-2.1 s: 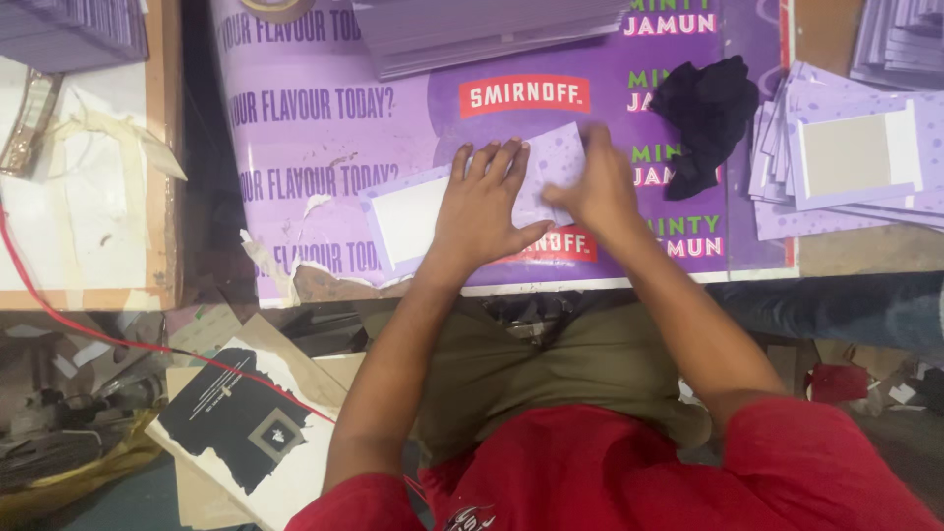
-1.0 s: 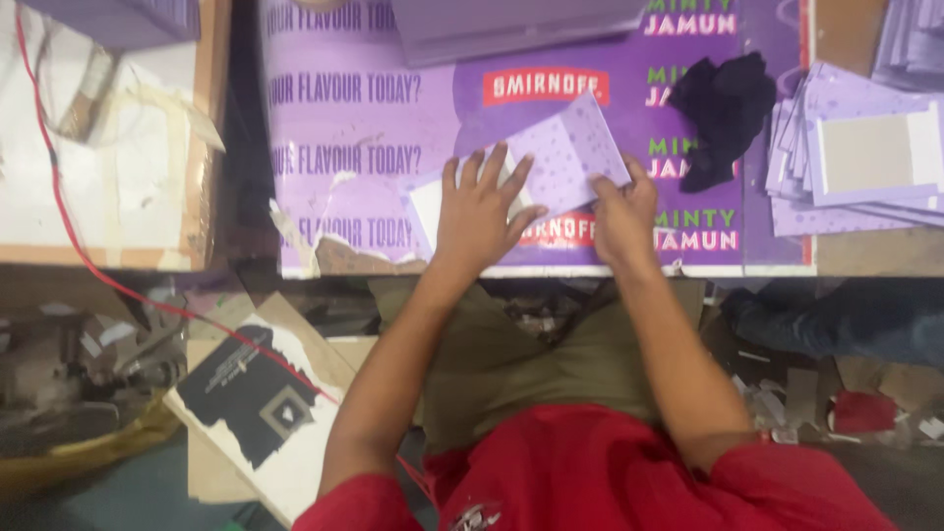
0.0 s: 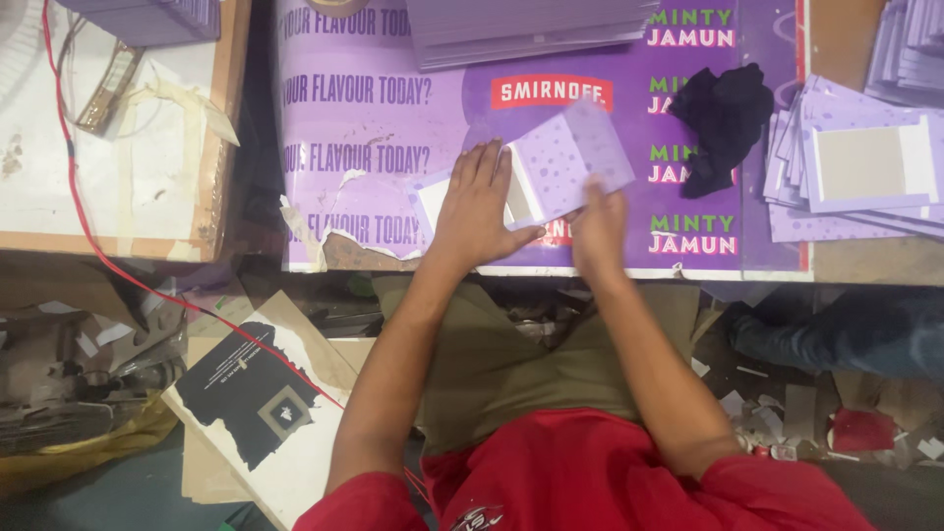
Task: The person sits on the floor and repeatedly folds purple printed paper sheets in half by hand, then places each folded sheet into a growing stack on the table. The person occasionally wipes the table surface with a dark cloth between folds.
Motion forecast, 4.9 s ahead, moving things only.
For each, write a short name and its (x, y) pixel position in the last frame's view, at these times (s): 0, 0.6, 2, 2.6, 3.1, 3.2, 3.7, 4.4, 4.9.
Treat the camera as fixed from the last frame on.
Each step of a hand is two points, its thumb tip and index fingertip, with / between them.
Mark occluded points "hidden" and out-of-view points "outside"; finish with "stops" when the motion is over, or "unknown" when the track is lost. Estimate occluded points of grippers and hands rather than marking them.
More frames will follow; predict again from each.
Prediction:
purple dotted sheet with white panel: (524, 177) outside outside outside outside outside outside outside hidden
left hand: (531, 228)/(500, 153) outside outside outside outside outside outside outside (470, 85)/outside
right hand: (592, 176)/(578, 166) outside outside outside outside outside outside outside (720, 0)/outside

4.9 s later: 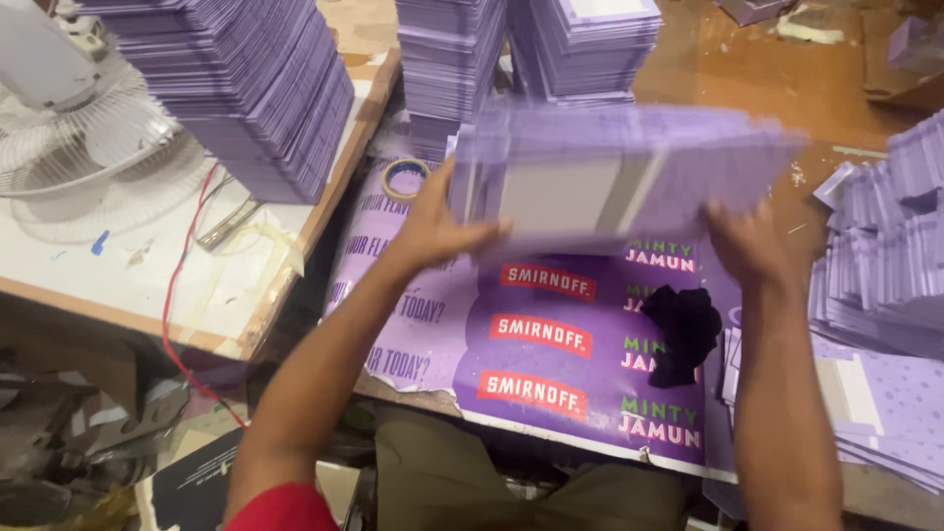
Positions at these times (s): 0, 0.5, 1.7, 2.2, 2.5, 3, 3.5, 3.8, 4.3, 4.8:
bundle of purple sheets: (612, 170) (549, 329) (539, 319) (541, 303) (543, 300) (544, 306) (544, 329) (542, 322) (535, 332) (534, 350)
purple dotted sheet with white panel: hidden hidden hidden (499, 350) (525, 357) (536, 355) (537, 369) (533, 361) hidden hidden
left hand: (498, 232)/(482, 153) (477, 369)/(452, 289) unknown
right hand: (706, 209)/(707, 184) (601, 384)/(619, 351) (595, 370)/(643, 305) (609, 367)/(631, 307) (600, 386)/(634, 306) (599, 374)/(633, 309) (607, 386)/(651, 308) (598, 392)/(643, 304) (587, 391)/(616, 328) (589, 397)/(614, 337)

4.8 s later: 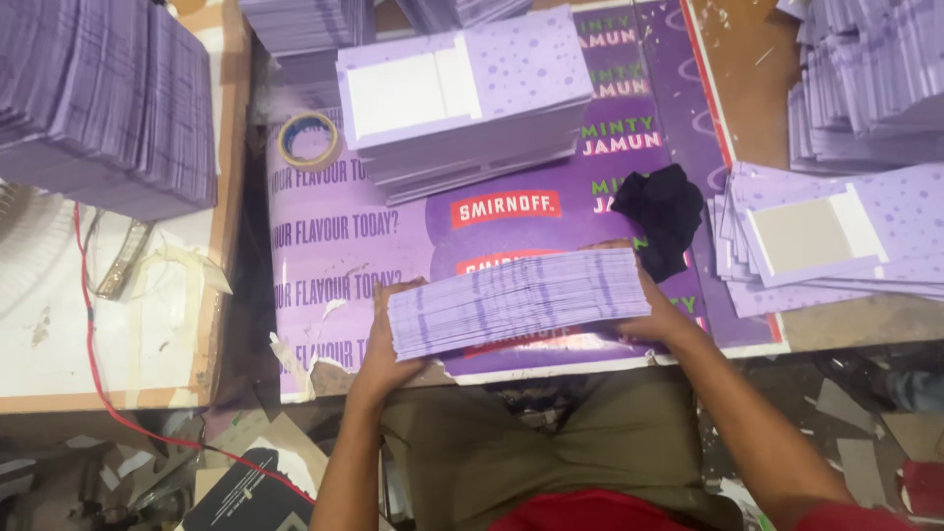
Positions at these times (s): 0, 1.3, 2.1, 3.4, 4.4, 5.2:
bundle of purple sheets: (516, 301) (447, 70) stops
left hand: (446, 340)/(426, 292) (335, 41)/(338, 51) (468, 223)/(434, 193) (517, 234)/(511, 229) outside outside
right hand: (586, 324)/(592, 256) (527, 4)/(515, 19) outside outside (755, 154)/(764, 138) (766, 180)/(762, 168)

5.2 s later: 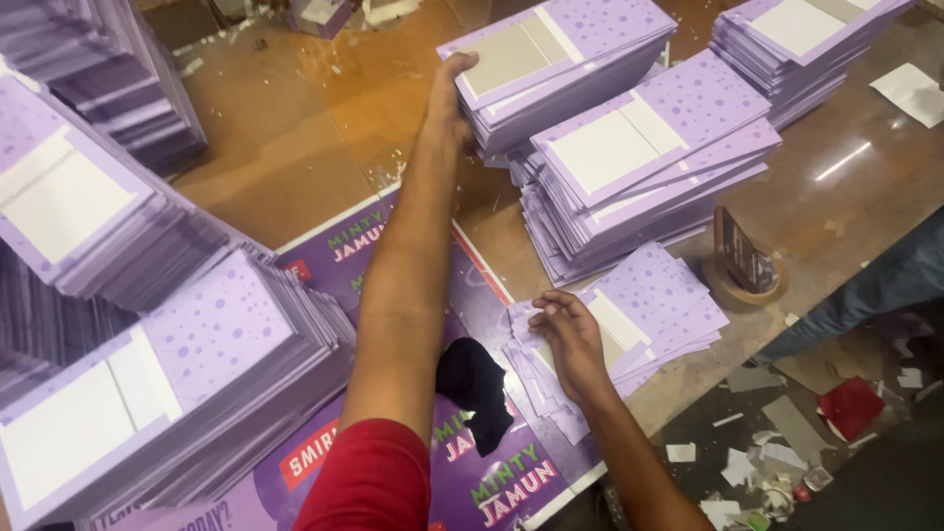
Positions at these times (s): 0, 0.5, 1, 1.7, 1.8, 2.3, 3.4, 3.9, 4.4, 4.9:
thick bundle of purple sheets with grey panels: (561, 62) (482, 47) (377, 126) (363, 469) (361, 456) (388, 491) (373, 471) (376, 475) (376, 530) (354, 522)
left hand: (469, 51)/(491, 55) (439, 18)/(378, 6) (359, 210)/(275, 187) outside outside outside outside/(266, 523) outside/(280, 526) outside outside
right hand: (550, 308)/(543, 294) (539, 116)/(460, 98) (528, 127)/(474, 95) (520, 449)/(486, 376) (509, 446)/(483, 386) (506, 500)/(464, 385) (520, 441)/(466, 379) (488, 416)/(463, 368) outside/(301, 513) outside/(263, 525)

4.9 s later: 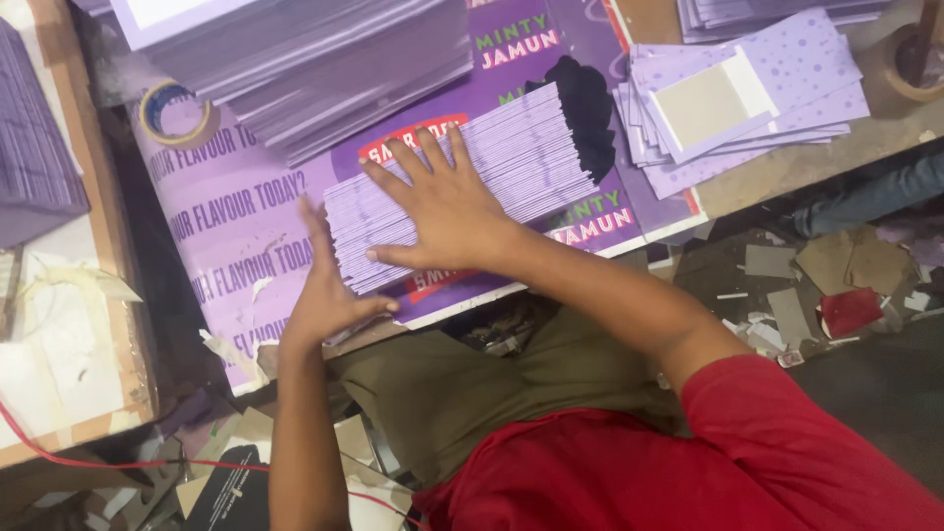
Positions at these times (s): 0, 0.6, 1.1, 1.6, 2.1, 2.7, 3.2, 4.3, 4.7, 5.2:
thick bundle of purple sheets with grey panels: (454, 189) (471, 168) (473, 176) (462, 181) (458, 164) (465, 175) (480, 177) (492, 165) stops
left hand: (406, 307)/(314, 206) (464, 238)/(386, 169) (444, 261)/(394, 150) (416, 224)/(386, 126) (411, 208)/(377, 100) (414, 279)/(322, 166) (406, 243)/(356, 181) (506, 215)/(439, 134) (503, 218)/(433, 138) (501, 219)/(433, 139)
right hand: (375, 260)/(371, 162) (421, 170)/(417, 124) (545, 235)/(465, 121) (539, 179)/(463, 88) (590, 182)/(561, 34) (564, 204)/(570, 66) (580, 149)/(556, 72) (574, 95)/(599, 108) (577, 80)/(597, 88) (586, 74)/(607, 77)

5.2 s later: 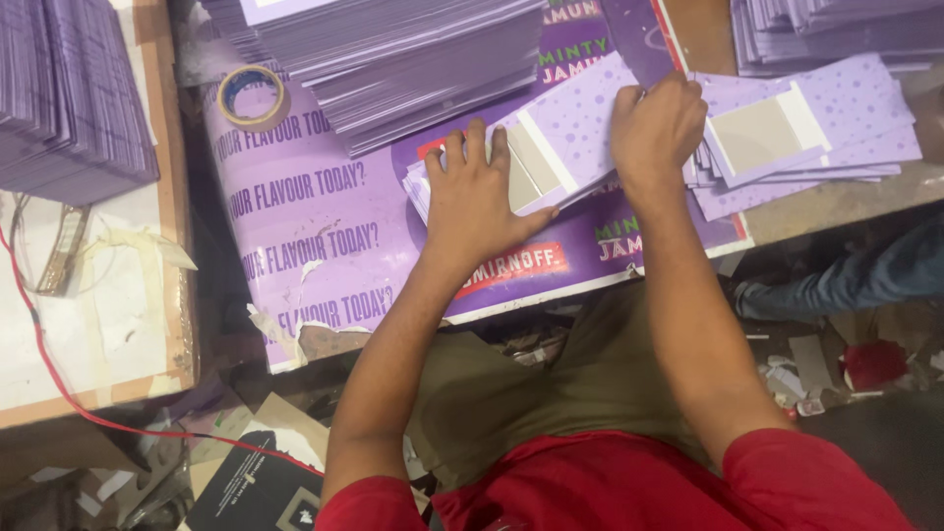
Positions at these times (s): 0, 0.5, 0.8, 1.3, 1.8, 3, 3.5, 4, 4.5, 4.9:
purple dotted sheet with grey panel: (541, 148) (543, 146) (544, 145) (547, 140) (547, 141) (545, 148) (543, 147) (564, 123) (587, 110) (594, 122)
left hand: (548, 217)/(492, 133) (549, 215)/(492, 131) (552, 214)/(494, 129) (553, 212)/(494, 128) (554, 212)/(495, 127) (553, 214)/(493, 128) (554, 214)/(494, 128) (552, 211)/(494, 115) (595, 191)/(547, 48) (597, 202)/(569, 67)
right hand: (640, 91)/(659, 97) (646, 91)/(663, 96) (649, 76)/(656, 98) (627, 83)/(645, 93) (633, 83)/(644, 96) (635, 65)/(646, 90) (641, 64)/(650, 88) (668, 29)/(663, 31) (628, 144)/(633, 72) (638, 141)/(640, 71)

